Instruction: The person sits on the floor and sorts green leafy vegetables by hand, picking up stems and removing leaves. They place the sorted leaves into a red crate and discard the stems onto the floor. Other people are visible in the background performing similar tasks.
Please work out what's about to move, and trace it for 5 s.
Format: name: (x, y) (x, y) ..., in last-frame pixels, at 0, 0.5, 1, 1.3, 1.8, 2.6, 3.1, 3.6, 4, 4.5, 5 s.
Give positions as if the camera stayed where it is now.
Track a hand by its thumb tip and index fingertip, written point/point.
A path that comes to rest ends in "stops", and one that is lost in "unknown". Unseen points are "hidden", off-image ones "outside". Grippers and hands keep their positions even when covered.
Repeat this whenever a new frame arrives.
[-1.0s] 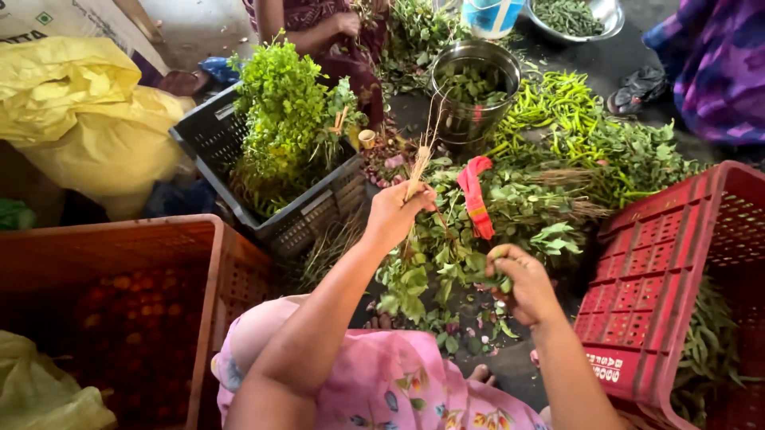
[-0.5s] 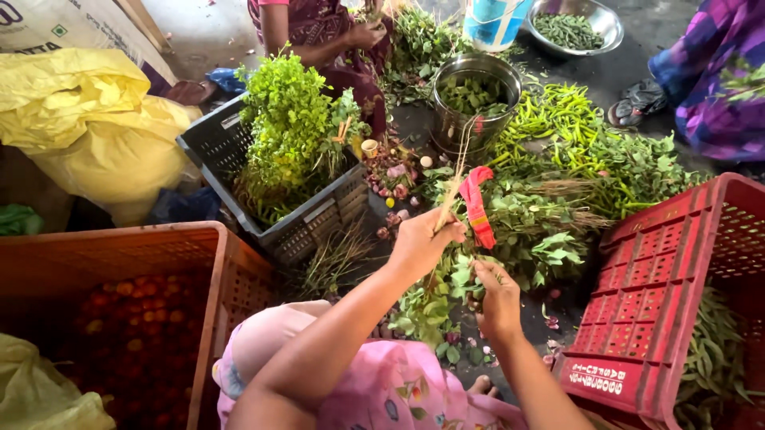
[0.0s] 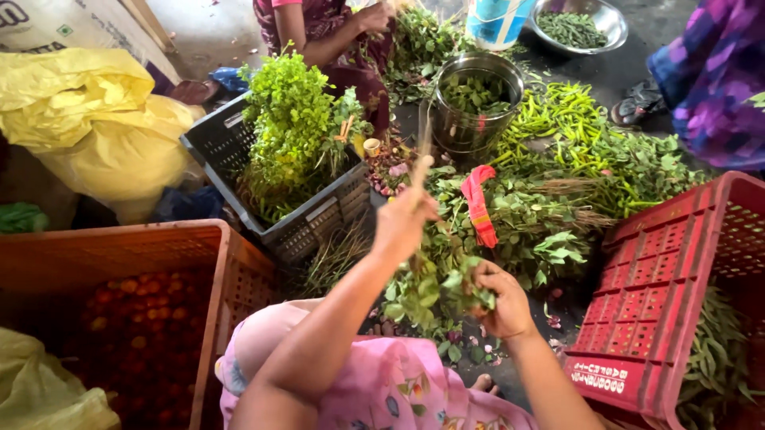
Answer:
bunch of leafy green stems: (417, 227) (421, 228) (423, 230) (405, 232) (416, 235) (451, 253) (409, 214) (414, 217) (419, 220) (400, 217) (417, 237)
handful of plucked green leaves: (478, 293) (478, 260) (480, 283) (481, 298) (472, 308) (450, 295) (436, 287) (447, 286) (473, 313) (484, 311) (461, 298)
left hand: (429, 196)/(432, 190) (437, 203)/(437, 203) (439, 209)/(440, 208) (426, 203)/(425, 203) (432, 198)/(431, 200) (464, 251)/(466, 245) (432, 228)/(437, 223) unknown
right hand: (485, 277)/(485, 283) (470, 275)/(471, 253) (455, 286)/(456, 290) (477, 278)/(470, 279) (467, 287)/(458, 282) (461, 271)/(461, 275) (439, 266)/(438, 261) (438, 269)/(431, 271) (467, 314)/(453, 286) (475, 290)/(470, 295) (458, 290)/(447, 277)

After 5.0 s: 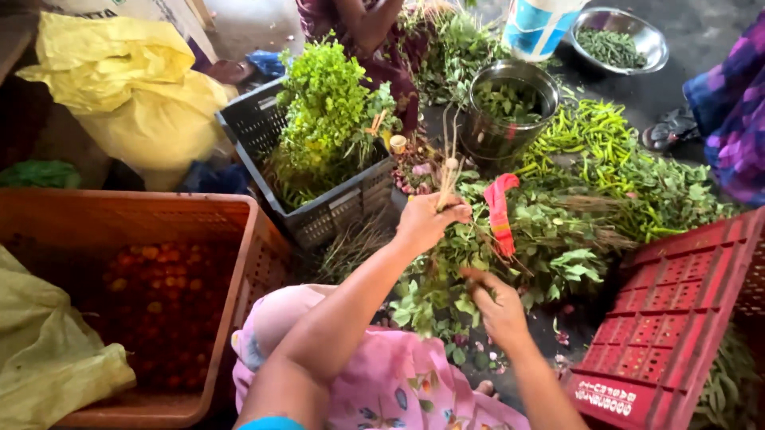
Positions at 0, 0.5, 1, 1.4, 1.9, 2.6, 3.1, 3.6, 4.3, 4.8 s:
bunch of leafy green stems: (439, 233) (457, 258) (506, 275) (479, 268) (473, 246) (482, 255) (500, 278) (431, 174) (413, 165) (420, 183)
handful of plucked green leaves: (476, 299) hidden hidden hidden (513, 301) hidden hidden hidden (522, 122) hidden
left hand: (467, 209)/(467, 208) (485, 238)/(480, 238) (363, 218)/(355, 209) (486, 270)/(490, 260) (476, 251)/(472, 249) (484, 258)/(480, 251) (486, 284)/(490, 284) (432, 184)/(434, 181) (416, 168)/(414, 171) (427, 179)/(424, 177)
right hand: (473, 290)/(464, 276) (437, 301)/(434, 296) (495, 299)/(493, 298) (479, 294)/(479, 288) (510, 276)/(509, 266) (468, 290)/(473, 284) (474, 309)/(469, 299) (465, 300)/(464, 297) (552, 64)/(568, 47) (464, 216)/(466, 209)

